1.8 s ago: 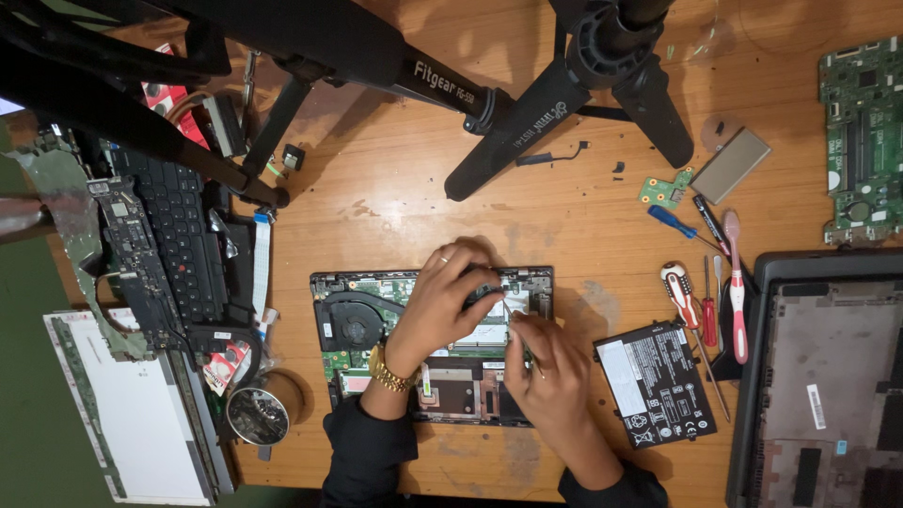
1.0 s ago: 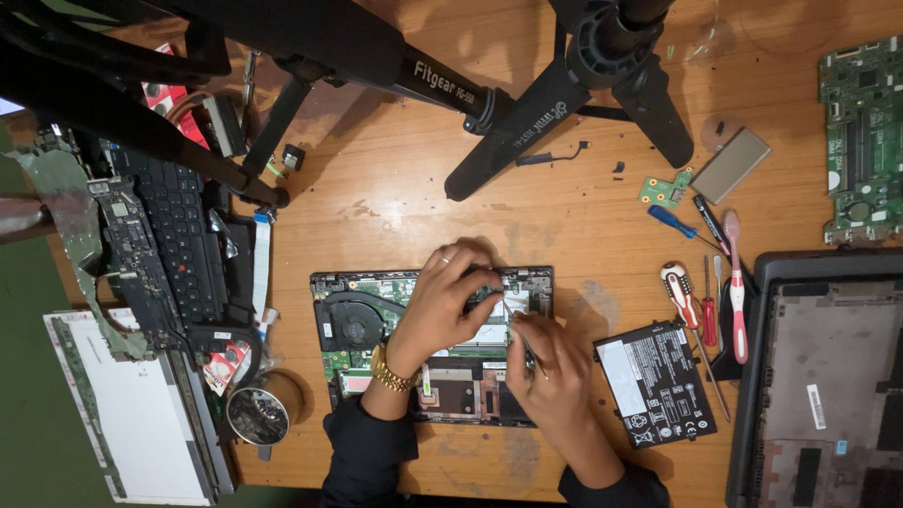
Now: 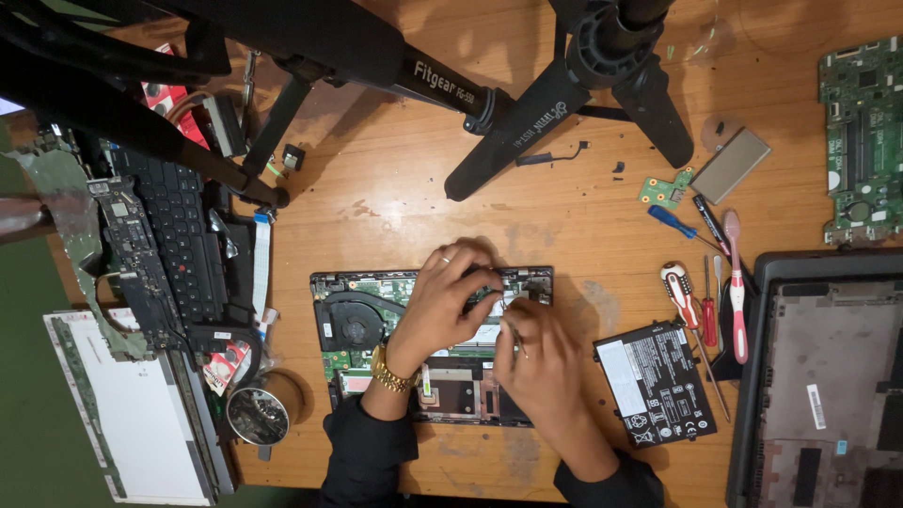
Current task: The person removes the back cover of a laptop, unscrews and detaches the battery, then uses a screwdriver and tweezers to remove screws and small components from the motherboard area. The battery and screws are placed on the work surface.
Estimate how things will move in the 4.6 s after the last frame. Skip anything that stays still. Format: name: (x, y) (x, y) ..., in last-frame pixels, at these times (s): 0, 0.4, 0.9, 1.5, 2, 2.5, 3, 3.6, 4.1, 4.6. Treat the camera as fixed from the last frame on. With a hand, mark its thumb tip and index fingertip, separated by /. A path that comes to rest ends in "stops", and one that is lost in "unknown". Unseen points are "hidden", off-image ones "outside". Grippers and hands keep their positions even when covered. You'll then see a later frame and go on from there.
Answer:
metal tweezers: (515, 333) (518, 330) (548, 320) (551, 319) (536, 327) (567, 312) (563, 313) (553, 322) (545, 326) (544, 326)
left hand: (496, 299)/(495, 289) (495, 300)/(494, 288) (498, 300)/(494, 288) (498, 300)/(494, 289) (496, 300)/(495, 288) (477, 297)/(479, 296) stops
right hand: (506, 319)/(512, 316) (505, 317)/(512, 308) (523, 310)/(524, 301) (523, 310)/(523, 300) (518, 316)/(517, 305) (531, 310)/(533, 300) (526, 310)/(528, 300) (520, 312)/(522, 306) stops

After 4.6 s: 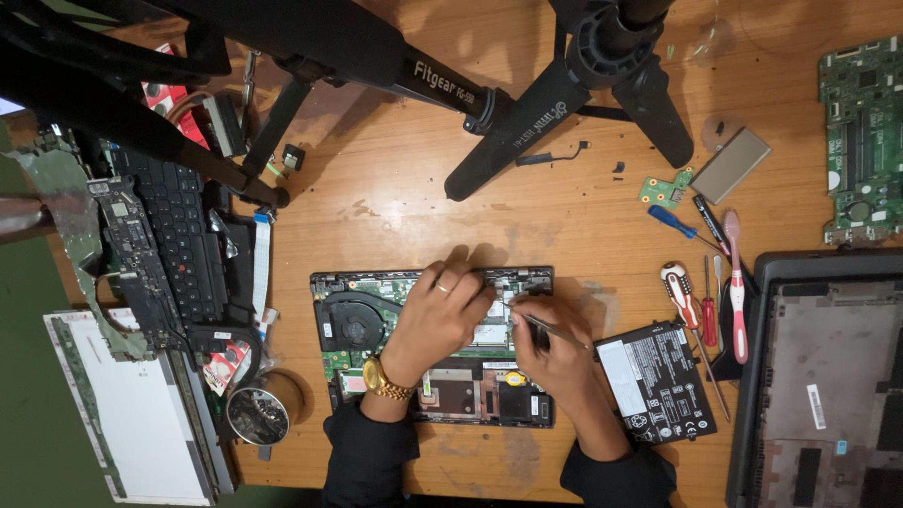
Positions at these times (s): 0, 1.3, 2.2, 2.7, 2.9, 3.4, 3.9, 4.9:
metal tweezers: (545, 326) (545, 318) (547, 312) (536, 323) (536, 323) (546, 319) (526, 336) (561, 313)

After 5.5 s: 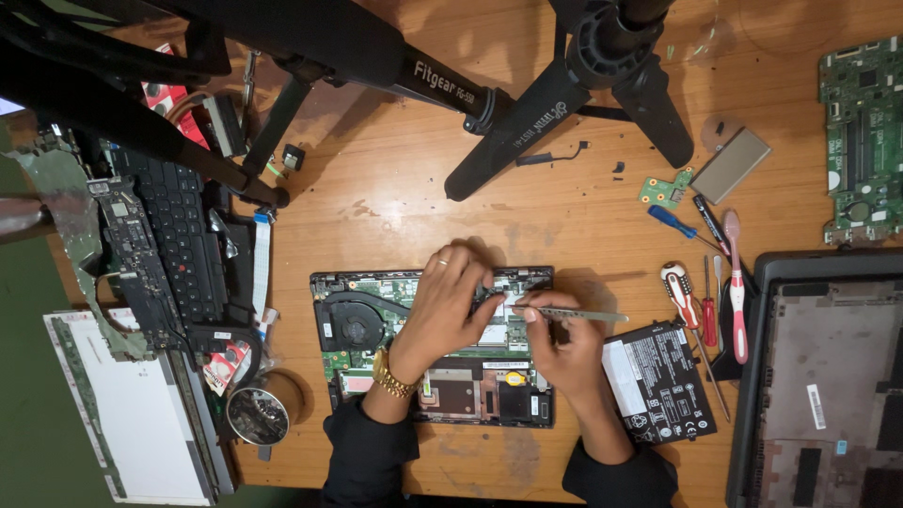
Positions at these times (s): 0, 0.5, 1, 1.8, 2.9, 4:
left hand: (501, 298)/(484, 283) (477, 283)/(468, 281) (376, 393)/(372, 380) (300, 390)/(296, 381) (377, 370)/(362, 370) (334, 349)/(323, 342)
right hand: (529, 312)/(531, 302) (538, 309)/(545, 298) (526, 320)/(527, 312) (575, 331)/(585, 326) (589, 336)/(592, 321) (400, 391)/(395, 375)

